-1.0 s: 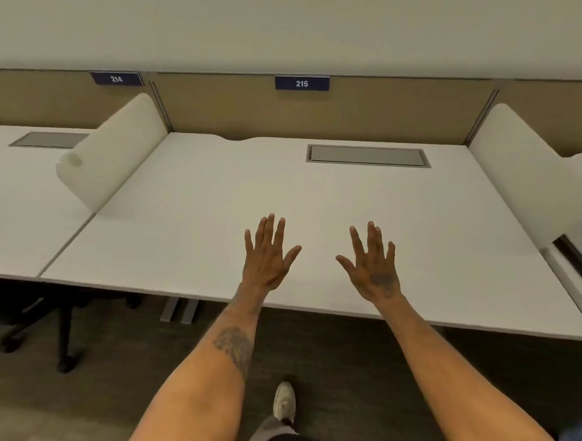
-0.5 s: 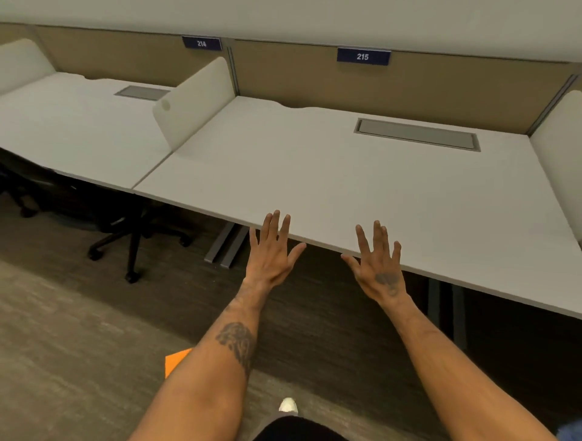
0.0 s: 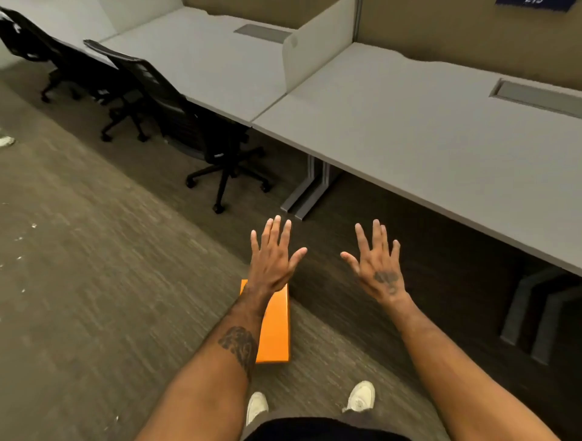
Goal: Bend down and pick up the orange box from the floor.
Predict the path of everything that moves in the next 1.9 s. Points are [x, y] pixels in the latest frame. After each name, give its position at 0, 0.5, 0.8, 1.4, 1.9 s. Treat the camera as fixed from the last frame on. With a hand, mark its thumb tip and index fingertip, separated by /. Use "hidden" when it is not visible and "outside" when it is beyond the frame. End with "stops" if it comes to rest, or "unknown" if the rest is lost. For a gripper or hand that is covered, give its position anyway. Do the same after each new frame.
left hand: [303, 248]/[287, 223] [214, 284]/[206, 260] [213, 298]/[205, 276] [237, 322]/[229, 308] [246, 334]/[233, 331]
right hand: [345, 255]/[360, 228] [243, 295]/[263, 270] [240, 305]/[257, 281] [259, 318]/[272, 303] [270, 333]/[290, 323]

